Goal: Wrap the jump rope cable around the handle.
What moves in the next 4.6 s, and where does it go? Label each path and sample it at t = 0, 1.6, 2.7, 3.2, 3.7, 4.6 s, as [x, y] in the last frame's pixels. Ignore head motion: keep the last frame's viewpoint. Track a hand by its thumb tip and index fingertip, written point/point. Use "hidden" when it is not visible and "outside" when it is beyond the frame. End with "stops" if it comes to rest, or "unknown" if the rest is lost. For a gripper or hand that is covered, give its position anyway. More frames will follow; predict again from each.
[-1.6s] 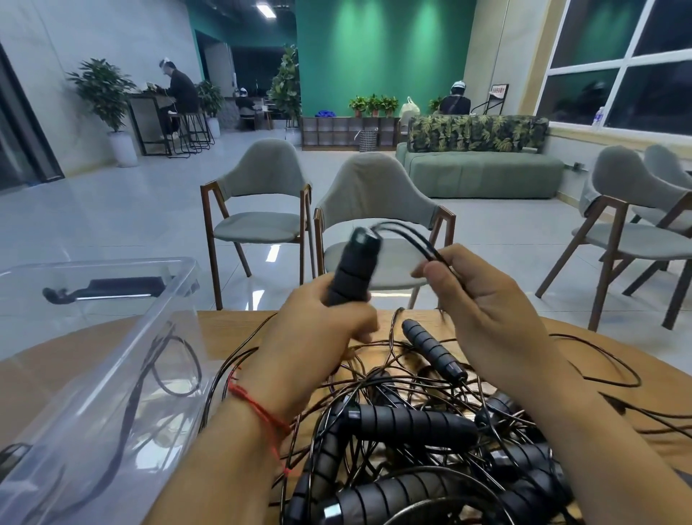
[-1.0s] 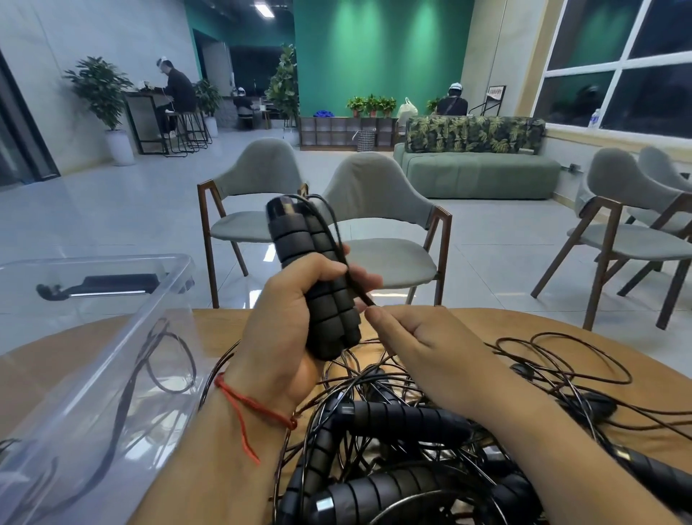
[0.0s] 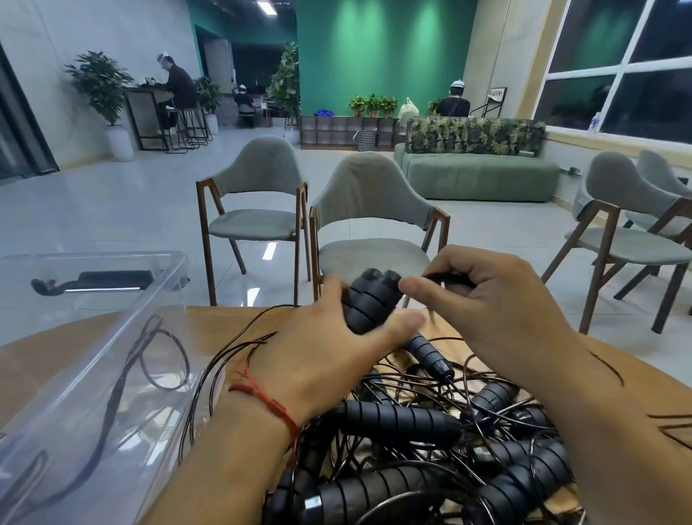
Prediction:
black jump rope with foam handles: [362, 312] [337, 307] hidden [381, 318] [323, 290] [354, 277]
left hand: [419, 311]/[368, 308] [321, 285]/[354, 304] unknown
right hand: [404, 284]/[422, 298] [342, 332]/[355, 323] unknown

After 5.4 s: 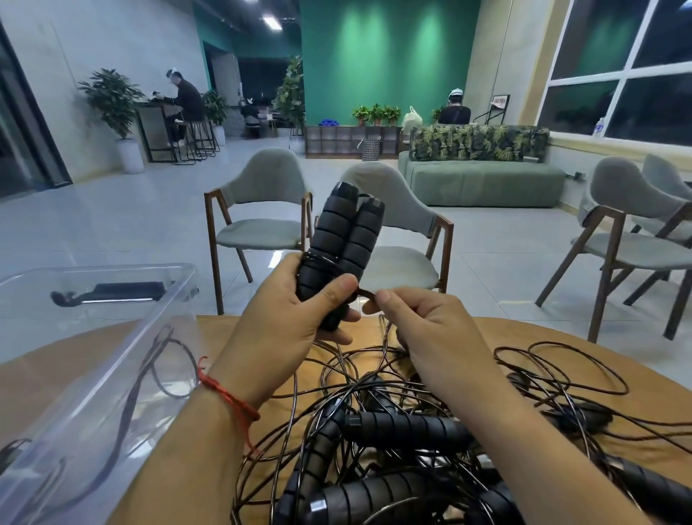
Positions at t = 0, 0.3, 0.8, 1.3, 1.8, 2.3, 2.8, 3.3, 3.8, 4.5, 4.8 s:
black jump rope with foam handles: [337, 254] [353, 259] [408, 272] [400, 276] [364, 260] [414, 281] [411, 280] [388, 271] [376, 266] [420, 281] [389, 262]
left hand: [348, 282]/[338, 266] [361, 295]/[346, 262] [392, 287]/[375, 238] [357, 265]/[379, 274] [360, 271]/[341, 237] [395, 315]/[402, 267] [371, 271]/[399, 310] [371, 284]/[370, 282] [374, 295]/[348, 274] [372, 268]/[404, 311] [372, 289]/[364, 275]
right hand: [387, 289]/[364, 309] [392, 283]/[371, 313] [406, 264]/[398, 308] [393, 284]/[381, 305] [390, 281]/[369, 311] [416, 255]/[382, 293] [409, 270]/[384, 296] [397, 273]/[382, 311] [425, 254]/[365, 298] [423, 263]/[407, 301] [406, 265]/[398, 305]

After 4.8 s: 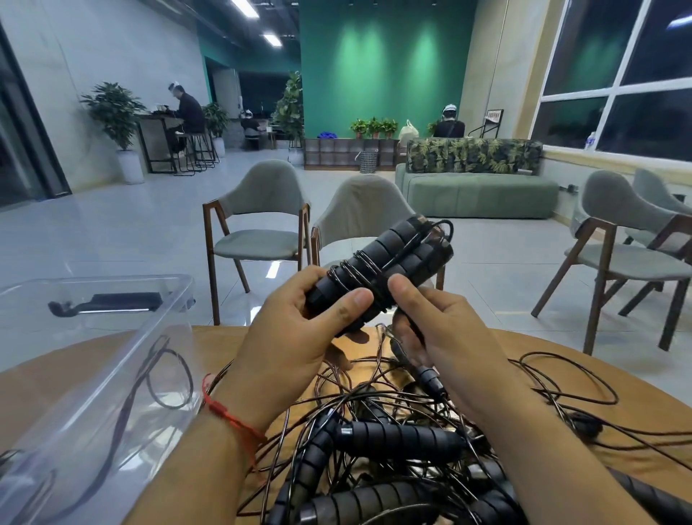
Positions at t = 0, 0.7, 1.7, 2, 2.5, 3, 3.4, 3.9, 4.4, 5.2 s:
black jump rope with foam handles: [378, 273] [378, 284] [370, 272] [365, 280] [396, 292] [380, 289] [367, 281] [388, 294] [373, 331] [382, 306]
left hand: [361, 299]/[354, 285] [371, 325]/[348, 293] [361, 303]/[353, 290] [370, 316]/[341, 296] [376, 320]/[358, 286] [376, 308]/[374, 306] [382, 328]/[353, 291] [390, 347]/[374, 281] [363, 345]/[397, 346] [383, 326]/[370, 279]
right hand: [395, 276]/[387, 315] [416, 261]/[364, 294] [395, 276]/[382, 320] [392, 284]/[376, 334] [409, 273]/[385, 296] [400, 271]/[384, 309] [395, 283]/[385, 325] [404, 275]/[381, 292] [390, 319]/[376, 336] [381, 283]/[370, 319]

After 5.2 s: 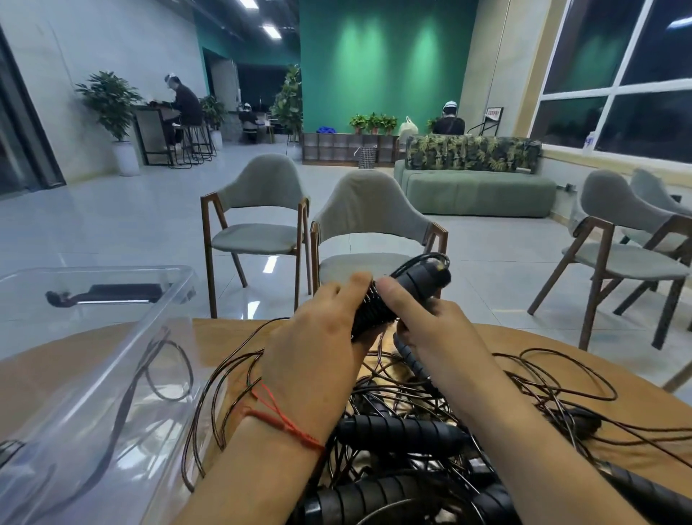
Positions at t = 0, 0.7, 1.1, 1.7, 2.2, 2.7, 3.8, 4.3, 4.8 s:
black jump rope with foam handles: [387, 300] [399, 313] [397, 310] [371, 280] [398, 280] [388, 323] [395, 295] [399, 313] [372, 341]
left hand: [388, 320]/[375, 272] [389, 300]/[417, 321] [385, 297]/[394, 325] [381, 313]/[368, 270] [380, 274]/[370, 264] [408, 318]/[427, 331] [438, 332]/[386, 302] [367, 295]/[428, 326] [336, 345]/[385, 348]
right hand: [388, 276]/[376, 312] [441, 294]/[405, 331] [411, 312]/[391, 312] [392, 293]/[381, 308] [420, 267]/[410, 300] [421, 311]/[418, 332] [397, 268]/[379, 302] [447, 287]/[388, 299] [400, 313]/[382, 337]

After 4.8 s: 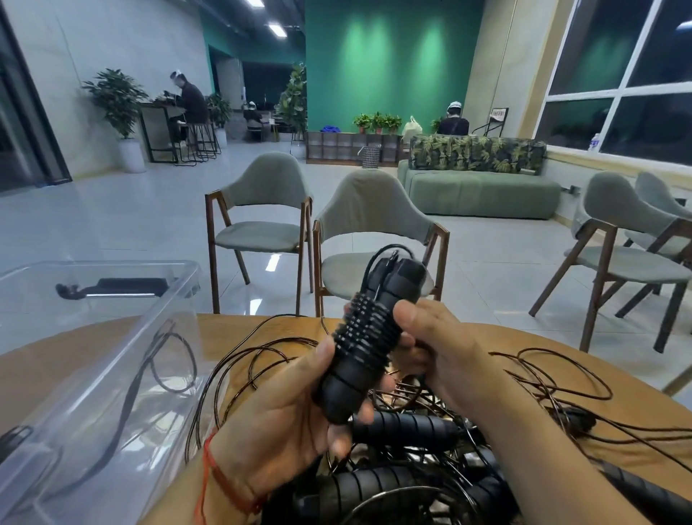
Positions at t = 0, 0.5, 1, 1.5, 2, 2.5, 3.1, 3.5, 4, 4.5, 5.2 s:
black jump rope with foam handles: [370, 336] [312, 338] [332, 355] [337, 357] [313, 346] [315, 350] [323, 356] [305, 340] [280, 336] [321, 310] [6, 264]
left hand: [335, 339]/[382, 343] [316, 364]/[306, 341] [339, 406]/[311, 340] [296, 382]/[339, 394] [313, 374]/[312, 362] [335, 389]/[298, 365] [293, 384]/[343, 380] [325, 378]/[305, 349] [303, 364]/[268, 328] [306, 392]/[289, 308] outside
right hand: [397, 309]/[379, 332] [351, 323]/[331, 336] [338, 323]/[338, 343] [359, 331]/[352, 351] [342, 327]/[340, 344] [332, 334]/[330, 333] [336, 342]/[323, 326] [349, 333]/[329, 317] [300, 367]/[293, 323] [301, 313]/[310, 303] outside/[39, 214]

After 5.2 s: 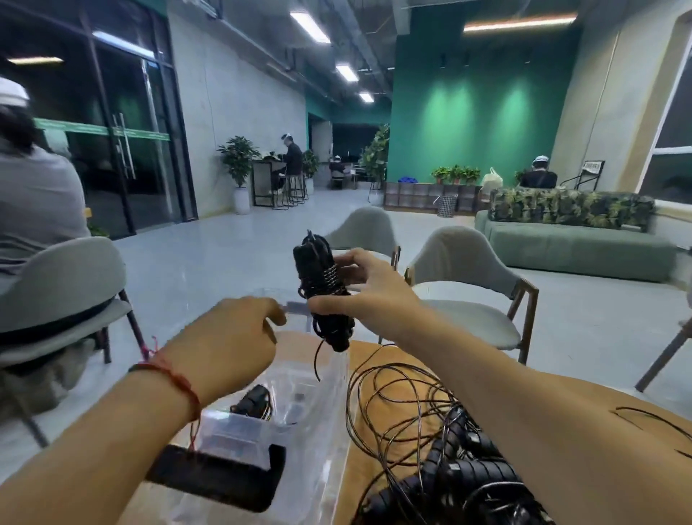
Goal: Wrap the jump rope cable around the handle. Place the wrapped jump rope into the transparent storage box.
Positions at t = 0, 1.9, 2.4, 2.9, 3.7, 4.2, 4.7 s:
black jump rope with foam handles: [323, 292] hidden hidden [301, 364] stops
black bundled jump rope: [251, 407] [251, 407] [263, 407] [274, 408] [288, 389] [284, 402] [301, 396]
left hand: [258, 329]/[286, 320] [237, 362]/[240, 361] unknown

